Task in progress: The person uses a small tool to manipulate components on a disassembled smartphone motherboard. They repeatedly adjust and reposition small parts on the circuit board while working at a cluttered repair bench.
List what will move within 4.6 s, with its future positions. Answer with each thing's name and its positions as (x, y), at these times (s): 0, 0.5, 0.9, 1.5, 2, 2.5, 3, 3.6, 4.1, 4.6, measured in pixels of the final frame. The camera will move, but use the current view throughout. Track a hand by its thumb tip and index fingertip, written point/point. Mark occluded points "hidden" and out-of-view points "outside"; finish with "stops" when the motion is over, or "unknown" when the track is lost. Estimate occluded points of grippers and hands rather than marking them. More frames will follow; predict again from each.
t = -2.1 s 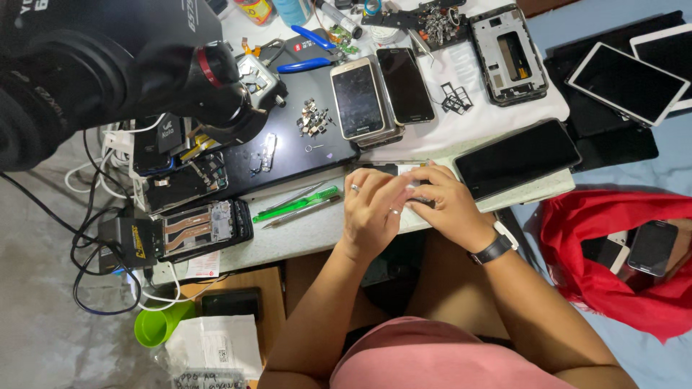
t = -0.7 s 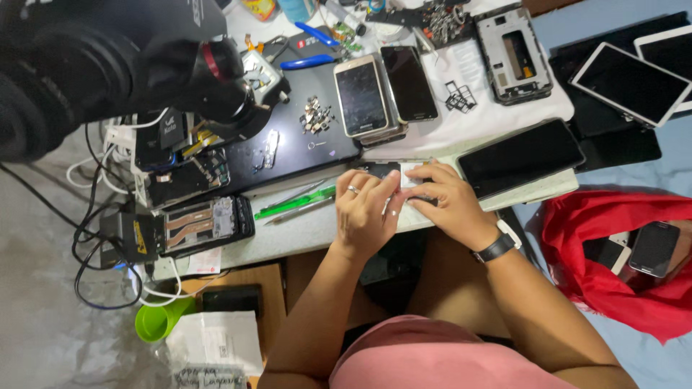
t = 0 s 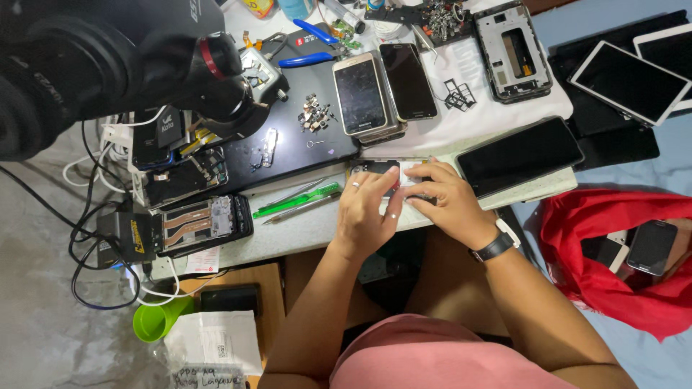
red-handled precision screwdriver: (391, 184) (368, 181) (356, 189) (354, 187) (353, 187) (353, 187) (352, 182) (366, 179) (382, 182) (412, 186)
left hand: (403, 190)/(395, 168) (386, 179)/(359, 164) (372, 186)/(342, 171) (362, 183)/(330, 168) (364, 185)/(333, 169) (363, 185)/(332, 169) (360, 179)/(332, 162) (376, 176)/(347, 159) (386, 180)/(365, 163) (418, 191)/(410, 171)
right hand: (411, 201)/(405, 191) (407, 203)/(405, 192) (405, 200)/(408, 194) (406, 200)/(408, 193) (406, 195)/(412, 190) (407, 195)/(411, 187) (409, 194)/(414, 187) (406, 187)/(406, 187) (435, 207)/(436, 194) (434, 204)/(435, 191)

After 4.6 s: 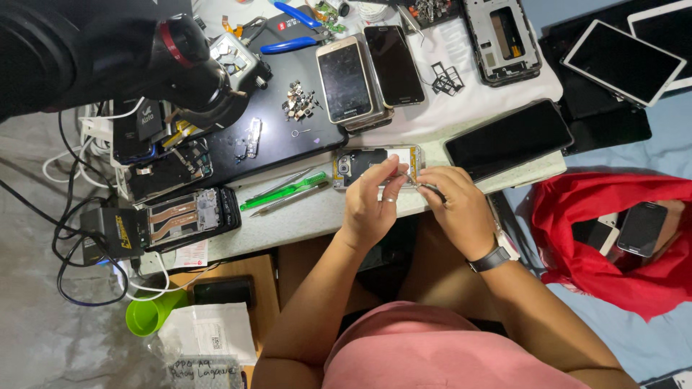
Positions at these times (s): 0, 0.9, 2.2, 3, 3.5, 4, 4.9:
left hand: (403, 177)/(393, 157) (412, 187)/(423, 161) (426, 186)/(434, 158) (435, 182)/(440, 158) (427, 182)/(432, 156) (427, 182)/(432, 155) (420, 180)/(427, 160)
right hand: (421, 190)/(421, 177) (421, 191)/(423, 178) (429, 194)/(429, 181) (427, 196)/(431, 186) (426, 195)/(430, 185) (426, 194)/(429, 181) (446, 188)/(443, 178)

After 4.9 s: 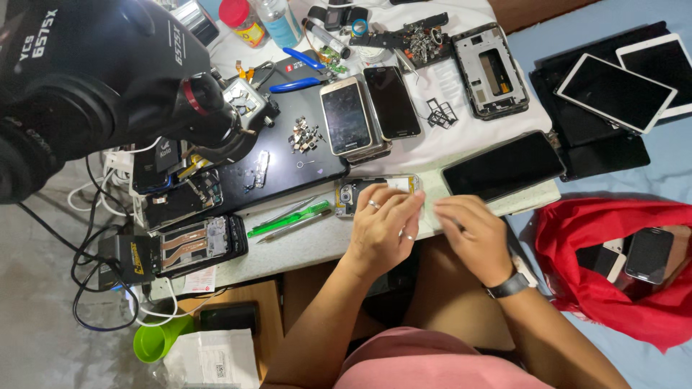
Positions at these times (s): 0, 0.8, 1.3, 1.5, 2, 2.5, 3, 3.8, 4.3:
red-handled precision screwdriver: hidden hidden hidden (396, 200) (385, 202) hidden hidden (377, 192) (391, 192)
left hand: (415, 210)/(420, 191) (416, 213)/(411, 191) (402, 205)/(396, 187) (399, 204)/(394, 186) (387, 205)/(381, 189) (394, 207)/(392, 189) (397, 202)/(396, 180) (378, 190)/(359, 171) (392, 191)/(385, 175)
right hand: (443, 216)/(439, 207) (436, 212)/(442, 191) (420, 217)/(422, 207) (419, 217)/(418, 211) (419, 213)/(425, 209) (417, 211)/(423, 206) (417, 219)/(420, 213) (407, 196)/(410, 194) (420, 213)/(427, 177)

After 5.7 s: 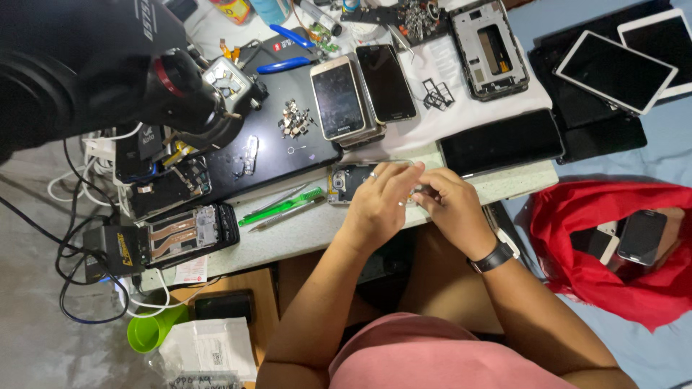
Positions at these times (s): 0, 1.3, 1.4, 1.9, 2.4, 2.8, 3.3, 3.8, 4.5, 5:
red-handled precision screwdriver: hidden hidden hidden hidden hidden (410, 174) (403, 177) (401, 177) (383, 175) (387, 174)
left hand: (405, 186)/(417, 162) (415, 179)/(419, 153) (419, 177)/(414, 156) (413, 181)/(419, 153) (418, 179)/(421, 153) (420, 180)/(411, 156) (413, 178)/(405, 157) (407, 179)/(400, 159) (389, 171)/(370, 154) (393, 172)/(379, 154)
right hand: (414, 196)/(414, 180) (419, 196)/(428, 155) (417, 195)/(428, 155) (416, 195)/(426, 156) (417, 194)/(426, 155) (417, 196)/(425, 157) (413, 195)/(424, 156) (414, 197)/(425, 159) (415, 189)/(417, 181) (414, 189)/(415, 182)

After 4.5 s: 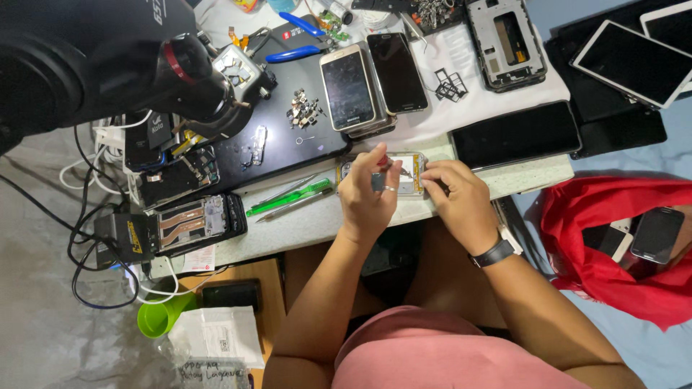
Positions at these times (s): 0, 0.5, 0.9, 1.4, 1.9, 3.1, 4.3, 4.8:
red-handled precision screwdriver: (393, 168) (396, 167) (410, 168) hidden hidden hidden (403, 168) (403, 165)
left hand: (398, 164)/(380, 146) (403, 165)/(389, 146) (411, 171)/(408, 150) (420, 172)/(425, 144) (419, 170)/(419, 151) (414, 174)/(422, 145) (410, 169)/(406, 146) (411, 169)/(403, 145)

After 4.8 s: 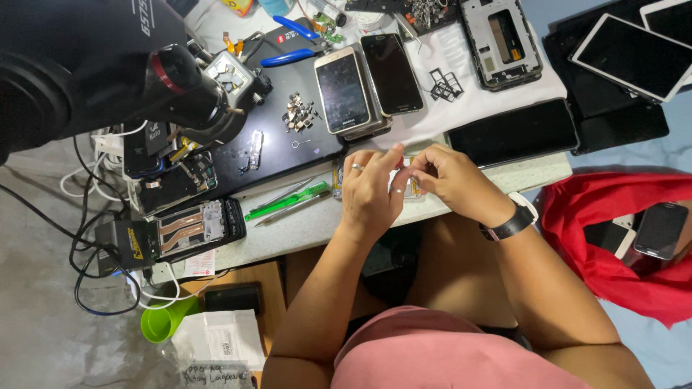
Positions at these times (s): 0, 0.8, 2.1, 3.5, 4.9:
red-handled precision screwdriver: (400, 165) (413, 171) (411, 167) (382, 166) (406, 162)
left hand: (408, 169)/(399, 145) (415, 172)/(412, 154) (414, 173)/(411, 149) (389, 163)/(364, 143) (406, 163)/(398, 145)

